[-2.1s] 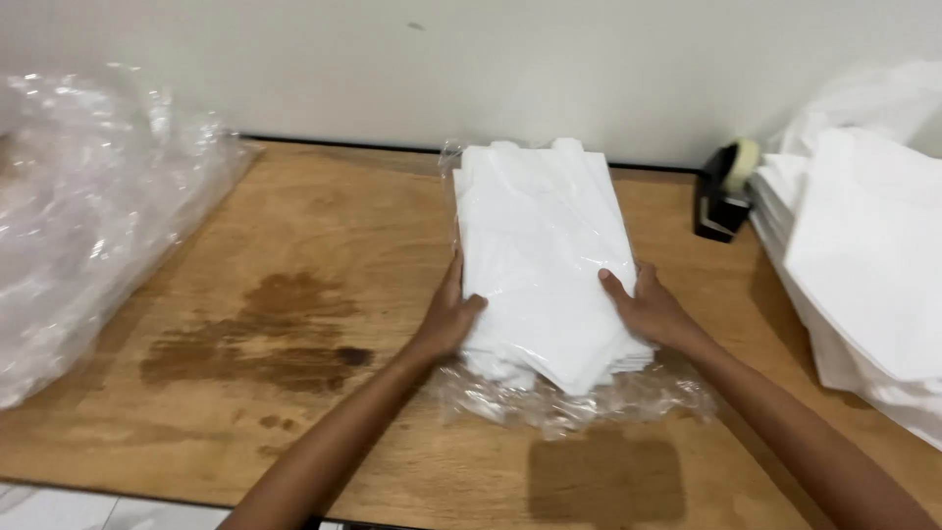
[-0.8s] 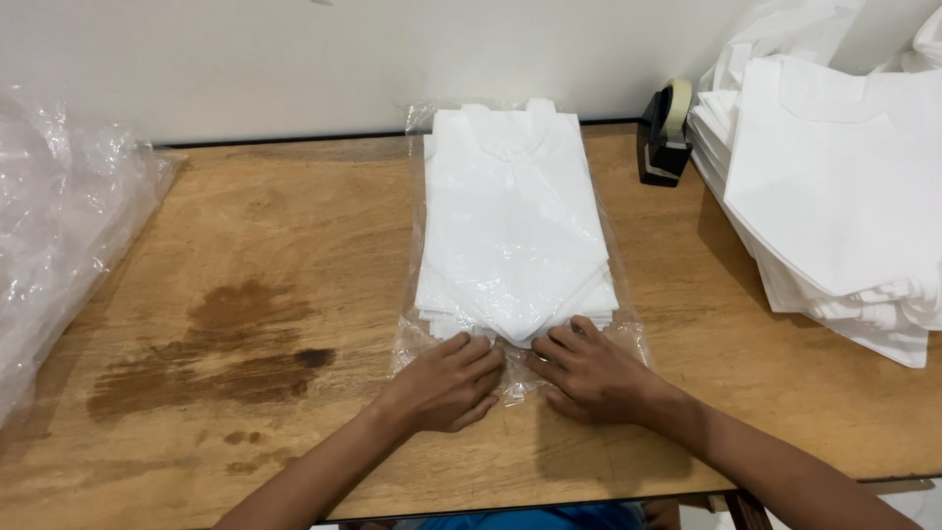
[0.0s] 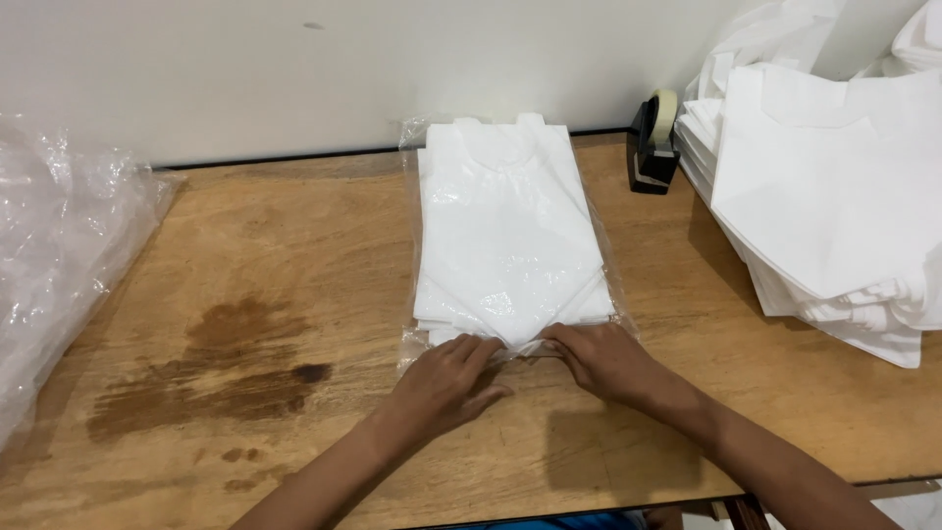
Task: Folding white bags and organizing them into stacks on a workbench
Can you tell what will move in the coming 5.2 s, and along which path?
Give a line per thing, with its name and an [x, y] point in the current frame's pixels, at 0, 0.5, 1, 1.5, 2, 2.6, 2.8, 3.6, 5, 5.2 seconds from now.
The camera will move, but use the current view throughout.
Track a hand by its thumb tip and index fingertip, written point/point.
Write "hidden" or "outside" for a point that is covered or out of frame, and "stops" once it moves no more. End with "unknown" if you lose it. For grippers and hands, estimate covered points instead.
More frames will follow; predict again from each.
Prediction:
left hand: [504, 393]/[501, 352] [459, 339]/[461, 334] [460, 318]/[447, 298] [503, 357]/[514, 337] [523, 363]/[517, 316] [532, 350]/[518, 309] [536, 354]/[530, 311] [509, 350]/[499, 333] [575, 376]/[584, 323] [568, 360]/[594, 311]
right hand: [550, 342]/[544, 341] [548, 327]/[550, 339] [529, 327]/[548, 333] [539, 328]/[510, 306] [607, 340]/[596, 324] [616, 308]/[613, 311] [619, 304]/[606, 305] [602, 324]/[595, 322] [577, 301]/[608, 284] [594, 310]/[611, 271]

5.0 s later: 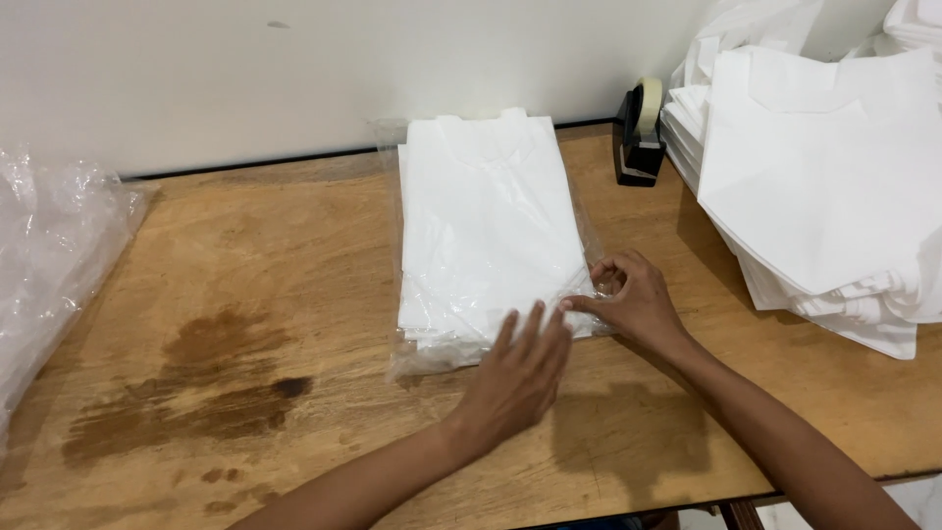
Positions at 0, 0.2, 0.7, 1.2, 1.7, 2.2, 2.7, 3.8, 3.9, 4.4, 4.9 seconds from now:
black tape dispenser: [639, 135] [639, 135] [642, 130] [616, 174] [616, 174] [611, 173] [613, 171] [618, 177] [612, 177] stops
left hand: [562, 383]/[569, 328] [554, 366]/[579, 315] [552, 354]/[584, 322] [560, 353]/[592, 319] stops
right hand: [563, 304]/[594, 285] [580, 313]/[598, 271] [606, 170]/[667, 150] [601, 217]/[641, 198] [633, 176]/[639, 183] [636, 173]/[630, 185] [650, 174]/[638, 181] [642, 187]/[640, 195] [645, 184]/[643, 192] [630, 211]/[631, 221] [631, 215]/[635, 219]

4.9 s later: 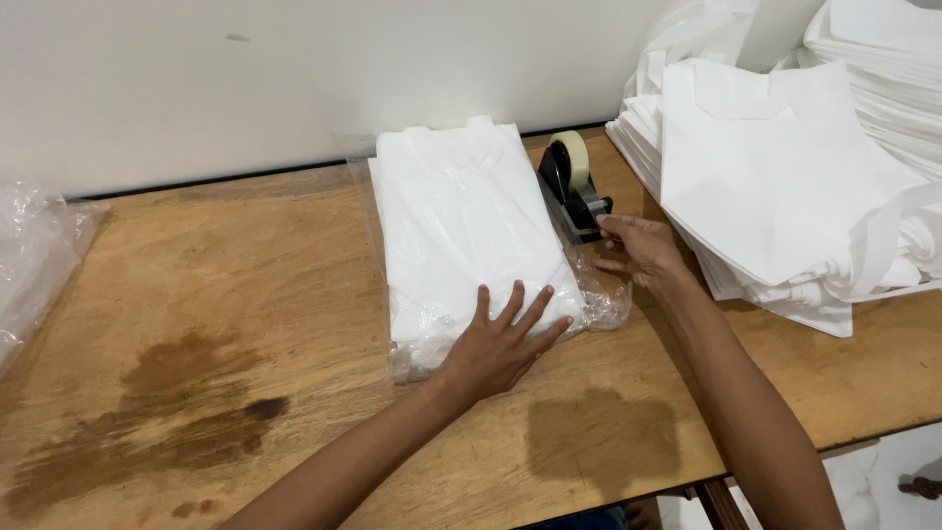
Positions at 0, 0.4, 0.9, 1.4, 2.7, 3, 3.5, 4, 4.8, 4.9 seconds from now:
left hand: [536, 355]/[568, 322] [537, 354]/[568, 322] [538, 351]/[564, 313] [537, 353]/[555, 311] [535, 351]/[554, 310] [536, 357]/[543, 316] [442, 381]/[427, 352] [407, 332]/[420, 339] [443, 368]/[448, 343] [466, 383]/[451, 342]
right hand: [598, 219]/[601, 222] [613, 235]/[613, 229] [574, 310]/[584, 309] [564, 302]/[567, 293] [563, 293]/[574, 262] [533, 293]/[527, 290] [537, 316]/[534, 293] [511, 317]/[504, 306] [439, 324]/[449, 310] [449, 320]/[450, 304]

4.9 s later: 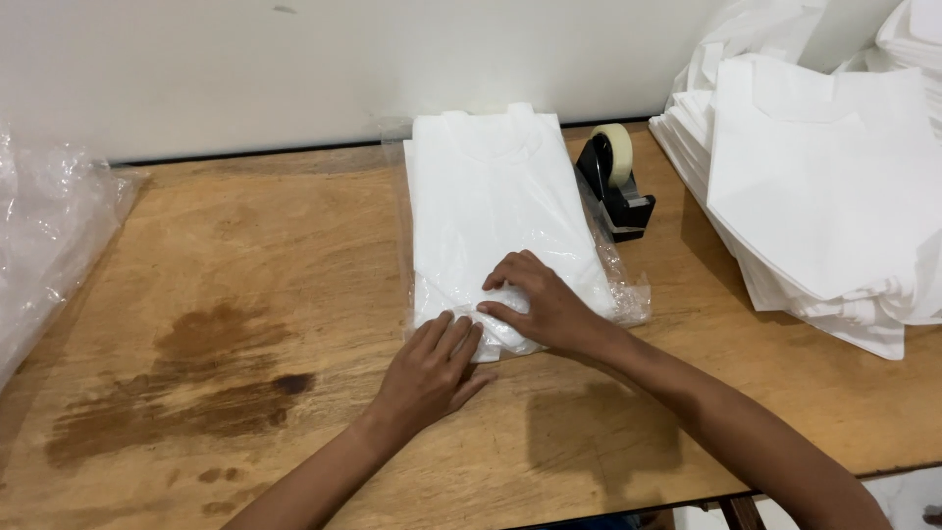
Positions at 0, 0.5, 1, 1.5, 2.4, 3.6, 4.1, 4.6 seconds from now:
left hand: [493, 374]/[481, 332] [489, 362]/[479, 325] [488, 361]/[480, 325] [489, 362]/[482, 326] [487, 362]/[480, 324] [484, 358]/[457, 334] [483, 360]/[464, 318] [486, 360]/[465, 320]
right hand: [481, 309]/[483, 293] [637, 190]/[634, 200] [636, 185]/[636, 195] [637, 189]/[630, 196] [629, 217]/[633, 222] [464, 306]/[460, 301] [469, 316]/[453, 283] [475, 288]/[466, 268]

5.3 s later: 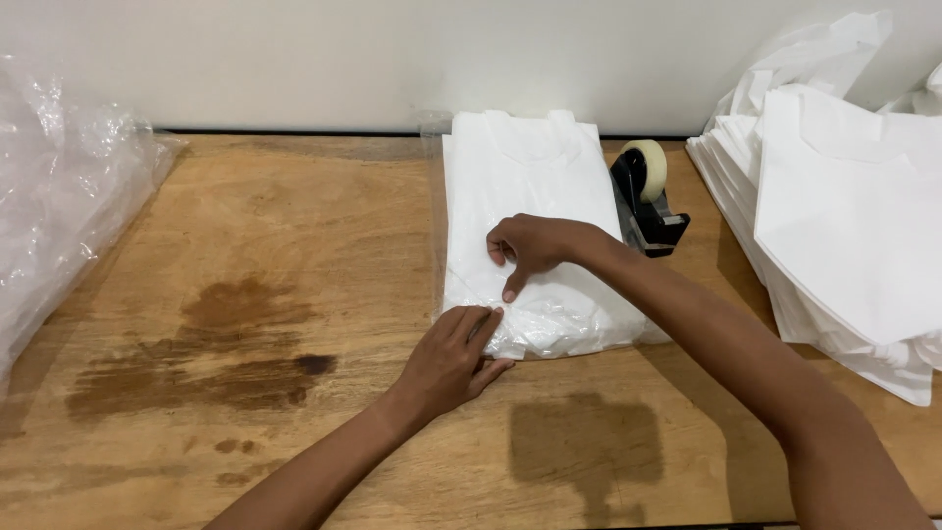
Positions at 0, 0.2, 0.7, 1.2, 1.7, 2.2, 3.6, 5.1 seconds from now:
stack of white bags in clear plastic wrap: [536, 234] [537, 235] [542, 234] [544, 233] [545, 234] [544, 234] [538, 268] [191, 231]
left hand: [513, 359]/[503, 313] [513, 359]/[503, 313] [517, 363]/[510, 313] [534, 364]/[540, 315] [539, 362]/[543, 307] [538, 361]/[543, 303] [449, 243]/[434, 252] [200, 293]/[164, 238]
right hand: [508, 302]/[507, 268] [515, 288]/[508, 259] [557, 283]/[558, 281] [553, 307]/[558, 298] [561, 293]/[561, 284] [550, 302]/[556, 294] [627, 241]/[639, 253] [313, 201]/[362, 197]

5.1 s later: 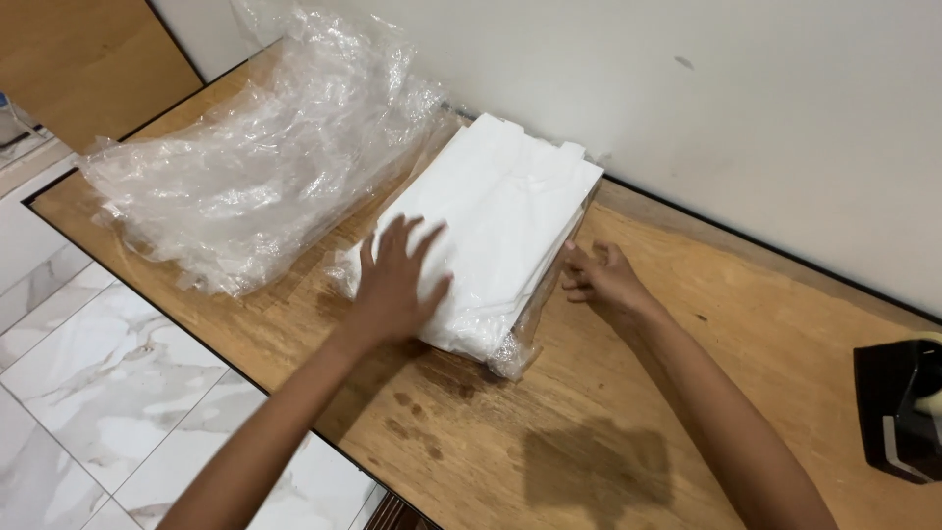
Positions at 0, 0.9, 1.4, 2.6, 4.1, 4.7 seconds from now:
stack of white bags in clear plastic wrap: [474, 236] [470, 222] [467, 229] [507, 253] stops
folded white bags with pointed bottom: hidden hidden hidden outside [763, 407] [760, 409]
left hand: [448, 279]/[444, 224] [442, 283]/[436, 247] [464, 288]/[461, 248] outside [648, 396]/[663, 356] [658, 395]/[669, 360]
right hand: [564, 242]/[594, 247] [537, 218]/[558, 202] [575, 246]/[591, 236] outside [760, 490]/[768, 450] [821, 482]/[829, 467]

